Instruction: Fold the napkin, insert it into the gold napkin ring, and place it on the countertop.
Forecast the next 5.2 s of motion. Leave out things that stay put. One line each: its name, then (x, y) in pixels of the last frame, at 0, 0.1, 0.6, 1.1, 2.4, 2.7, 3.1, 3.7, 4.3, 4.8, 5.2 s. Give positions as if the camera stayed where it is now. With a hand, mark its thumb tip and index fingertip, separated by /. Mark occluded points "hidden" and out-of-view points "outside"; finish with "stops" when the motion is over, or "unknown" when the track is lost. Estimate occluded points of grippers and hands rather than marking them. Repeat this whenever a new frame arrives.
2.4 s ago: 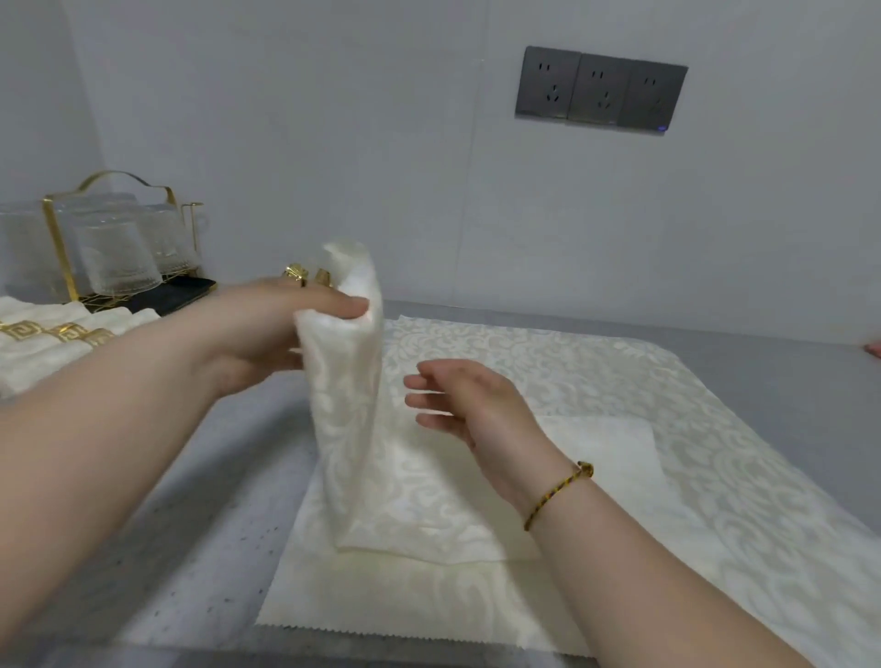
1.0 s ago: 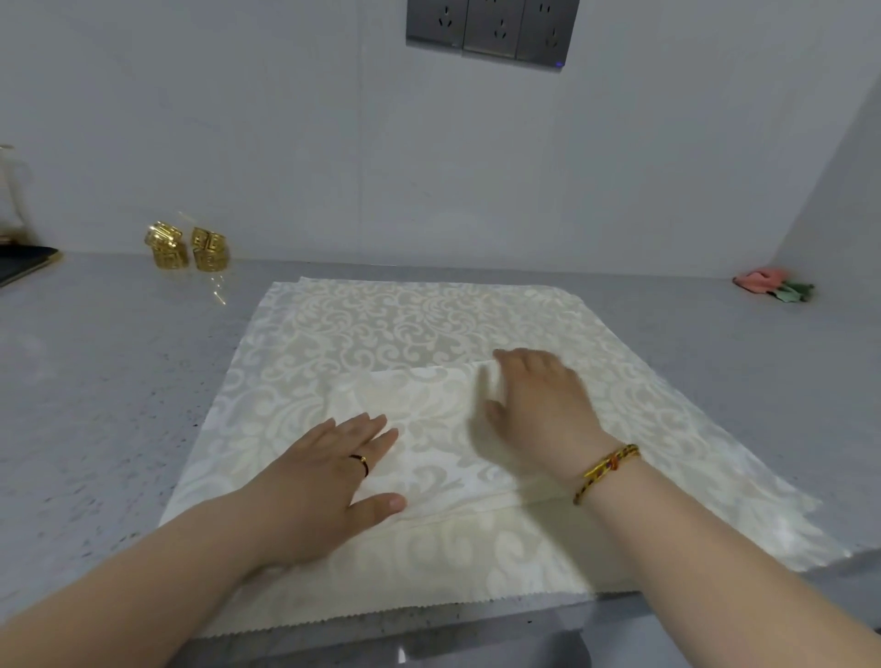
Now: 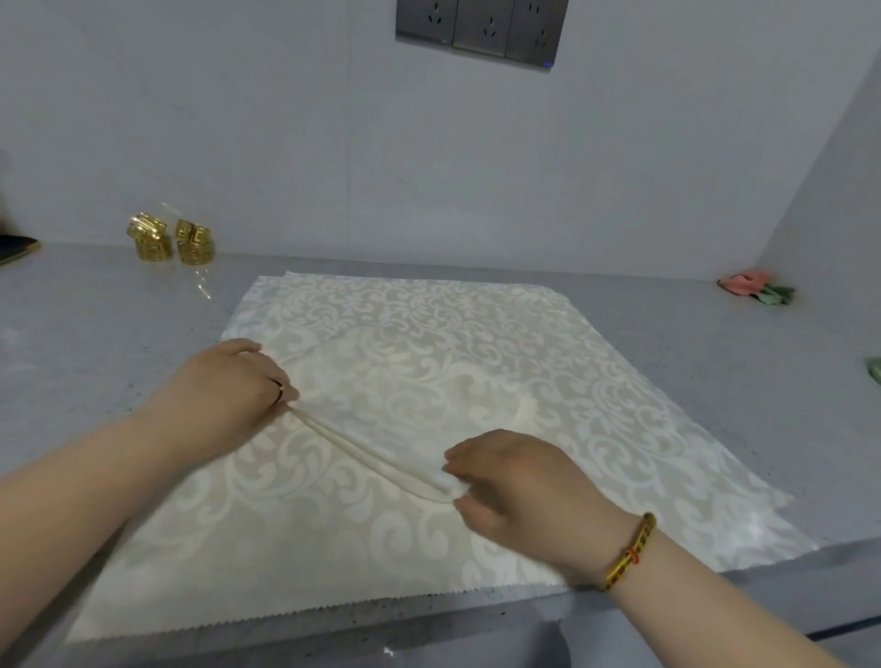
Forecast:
cream patterned napkin: (402, 406) (403, 408) (366, 416) (323, 434) (330, 404) (331, 404) (332, 410) (328, 405) (317, 410) stops
left hand: (262, 437)/(280, 427) (287, 443)/(313, 421) (337, 529)/(370, 492) (244, 444)/(258, 470) (228, 440)/(248, 424) (280, 417)/(248, 419) (269, 451)/(307, 464) (250, 481)/(260, 485) (222, 439)/(240, 423) (237, 394)/(232, 391) (241, 406)/(235, 415)
right hand: (456, 496)/(443, 490) (449, 490)/(442, 503) (405, 500)/(402, 494) (426, 489)/(401, 487) (400, 416)/(416, 415) (396, 409)/(414, 418) (397, 410)/(413, 406) (397, 442)/(395, 417) (395, 431)/(391, 447) (395, 399)/(401, 402) (385, 407)/(388, 401)

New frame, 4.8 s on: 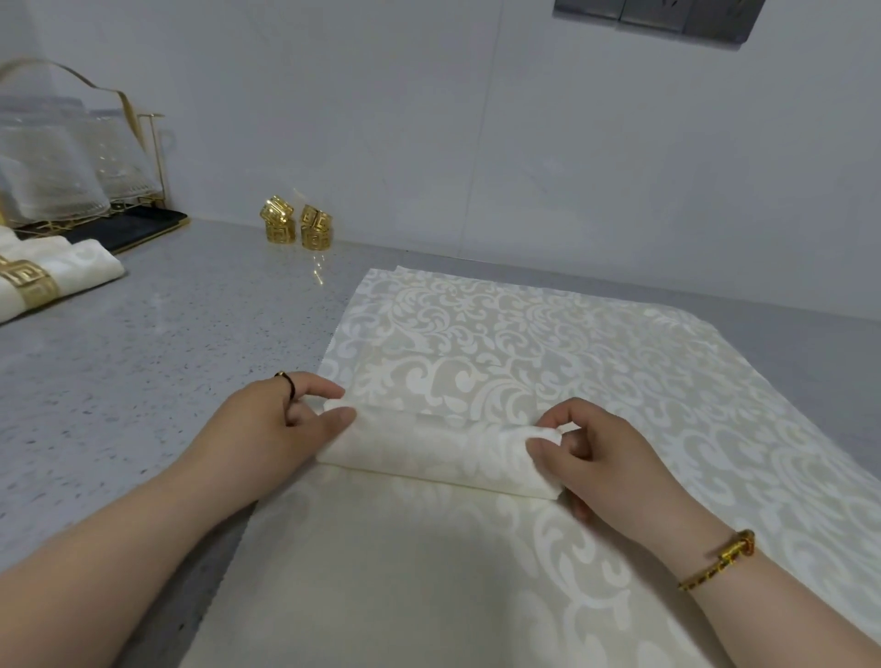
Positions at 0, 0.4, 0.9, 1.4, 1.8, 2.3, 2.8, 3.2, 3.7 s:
cream patterned napkin: (440, 434) (438, 429) (440, 423) (442, 438) (443, 435) (441, 459) (447, 460) (452, 470) (455, 460)
left hand: (353, 401)/(349, 398) (356, 415)/(352, 427) (330, 443)/(374, 413) (362, 402)/(324, 412) (385, 473)/(404, 411) (370, 406)/(374, 396) (405, 441)/(435, 431) (466, 495)/(490, 448) (472, 466)/(480, 445)
right hand: (524, 435)/(533, 442) (512, 444)/(515, 435) (520, 458)/(505, 437) (520, 436)/(532, 407) (502, 484)/(494, 422) (517, 450)/(518, 453) (517, 454)/(515, 461) (513, 508)/(516, 472) (502, 457)/(517, 455)

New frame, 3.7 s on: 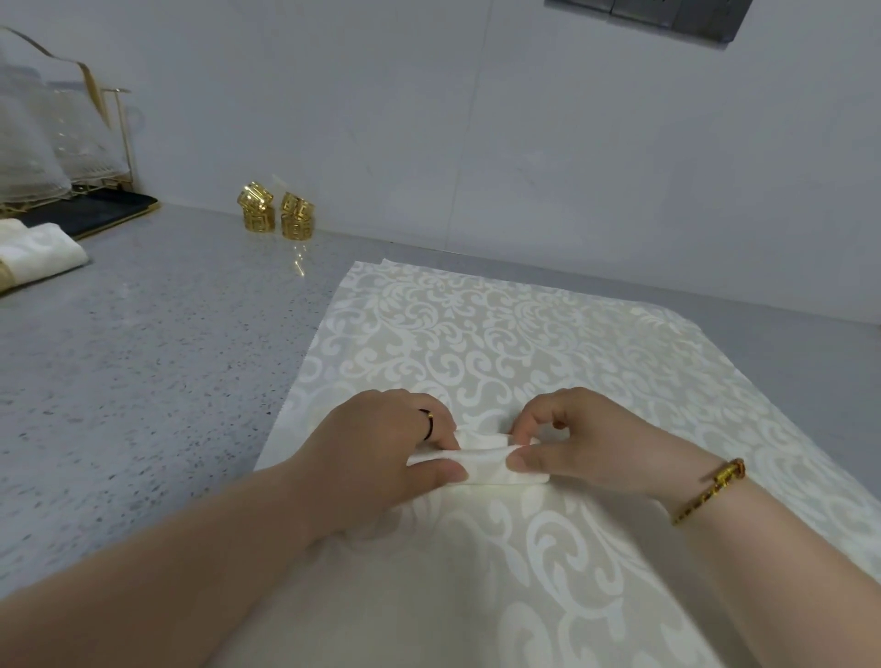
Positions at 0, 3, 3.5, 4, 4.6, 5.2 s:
cream patterned napkin: (447, 461) hidden (170, 330) (214, 336) (301, 333) (299, 348)
gold napkin ring: (295, 205) (259, 189) (239, 261) (351, 312) (399, 292) (383, 290)
right hand: (494, 458)/(511, 456) (291, 186)/(289, 196) (365, 309)/(361, 310) (395, 362)/(409, 310) (377, 329)/(416, 291) (370, 335)/(404, 298)

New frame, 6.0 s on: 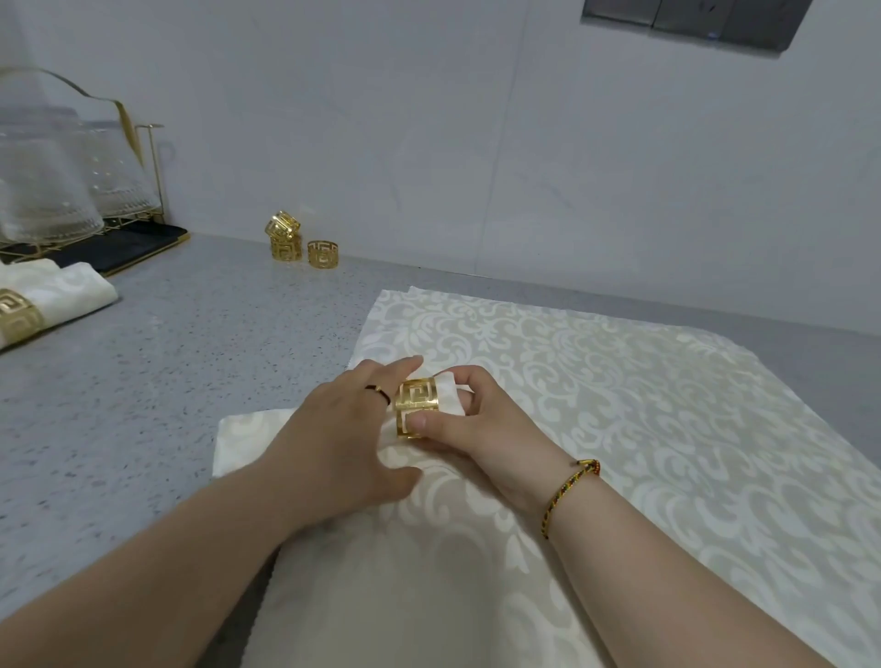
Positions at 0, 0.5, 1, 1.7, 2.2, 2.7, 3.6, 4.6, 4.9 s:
cream patterned napkin: (337, 424) (340, 425) (387, 408) (382, 425) (379, 421) (358, 435) outside outside hidden
gold napkin ring: (417, 408) (406, 412) (378, 407) (390, 423) (402, 419) (390, 427) outside outside hidden
left hand: (439, 458)/(434, 345) (447, 431)/(424, 365) (421, 425)/(396, 362) (342, 453)/(368, 386) (344, 447)/(362, 384) (321, 448)/(331, 415) outside outside outside
right hand: (394, 424)/(421, 382) (428, 389)/(428, 401) (473, 377)/(478, 399) (422, 448)/(421, 376) (415, 424)/(393, 388) (403, 436)/(384, 396) outside outside outside

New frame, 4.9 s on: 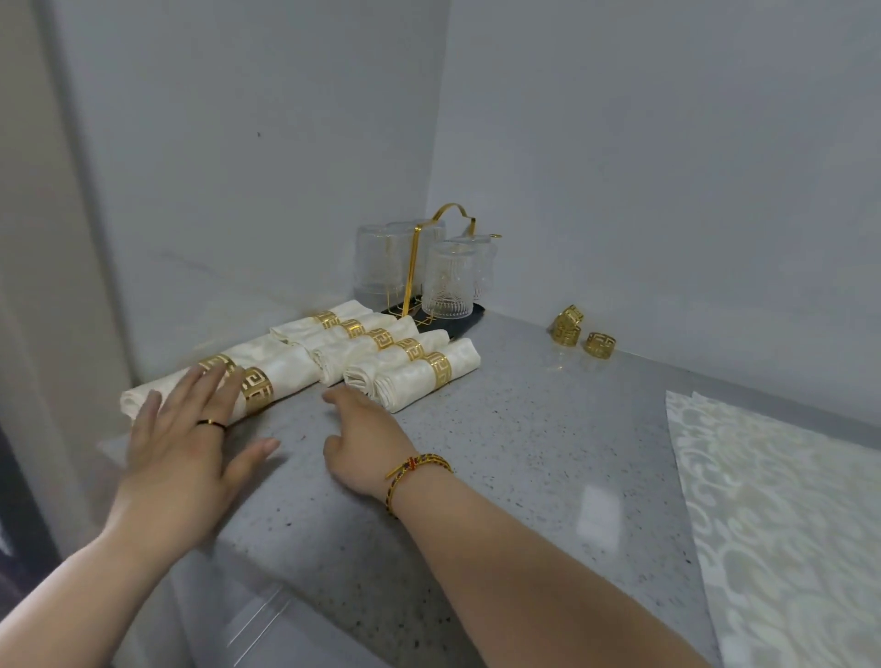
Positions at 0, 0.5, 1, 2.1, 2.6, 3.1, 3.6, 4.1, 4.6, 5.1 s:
cream patterned napkin: (262, 386) (370, 438) hidden hidden hidden hidden hidden hidden hidden hidden
gold napkin ring: (255, 388) (358, 449) hidden hidden hidden hidden hidden hidden hidden hidden
cream patterned napkin: (798, 523) (798, 523) outside outside outside outside (854, 652) (850, 649) (864, 658) outside
left hand: (279, 434)/(239, 377) outside outside outside (706, 581)/(723, 645) (685, 603)/(659, 625) (656, 528)/(638, 540) (642, 476)/(639, 483) outside outside
right hand: (328, 432)/(322, 386) (764, 617)/(726, 556) outside outside outside outside outside outside outside outside

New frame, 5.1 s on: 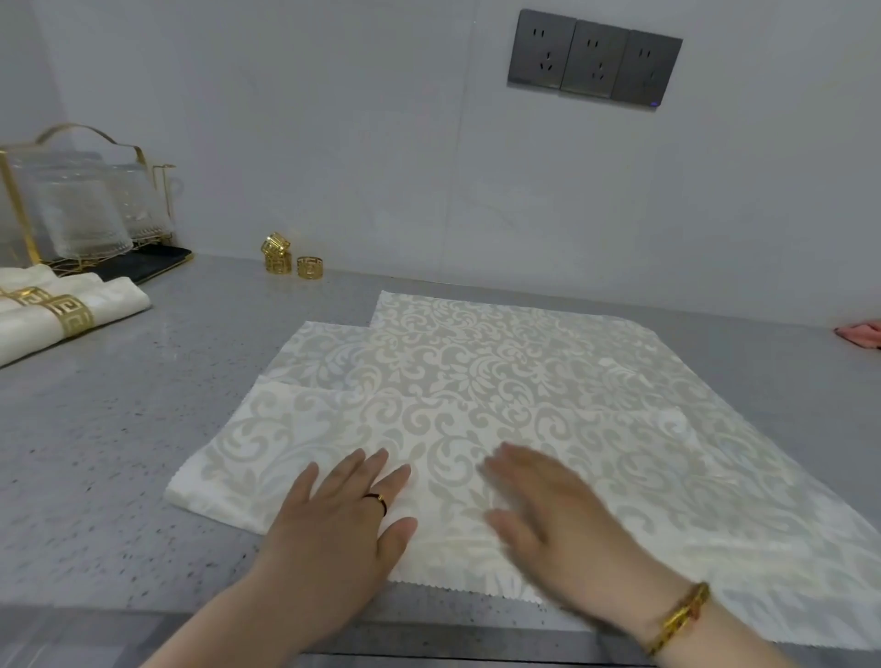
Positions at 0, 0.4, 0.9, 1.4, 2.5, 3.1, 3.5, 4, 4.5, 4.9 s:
cream patterned napkin: (468, 441) (467, 443) (466, 427) (455, 422) (456, 414) (454, 457) (475, 463) (475, 467) (463, 469) (456, 475)
left hand: (391, 543)/(411, 439) (327, 517)/(326, 436) (400, 404)/(395, 363) (395, 418)/(388, 375) (370, 411)/(352, 306) (229, 506)/(261, 470) (278, 490)/(302, 441) (409, 392)/(403, 343) (417, 426)/(412, 382) (397, 416)/(398, 375)
right hand: (467, 501)/(472, 428) (611, 482)/(622, 434) (538, 375)/(527, 369) (506, 350)/(501, 334) (550, 344)/(547, 348) (604, 483)/(621, 477) (757, 487)/(701, 488) (718, 518)/(683, 523) (557, 414)/(540, 401) (416, 433)/(428, 397)

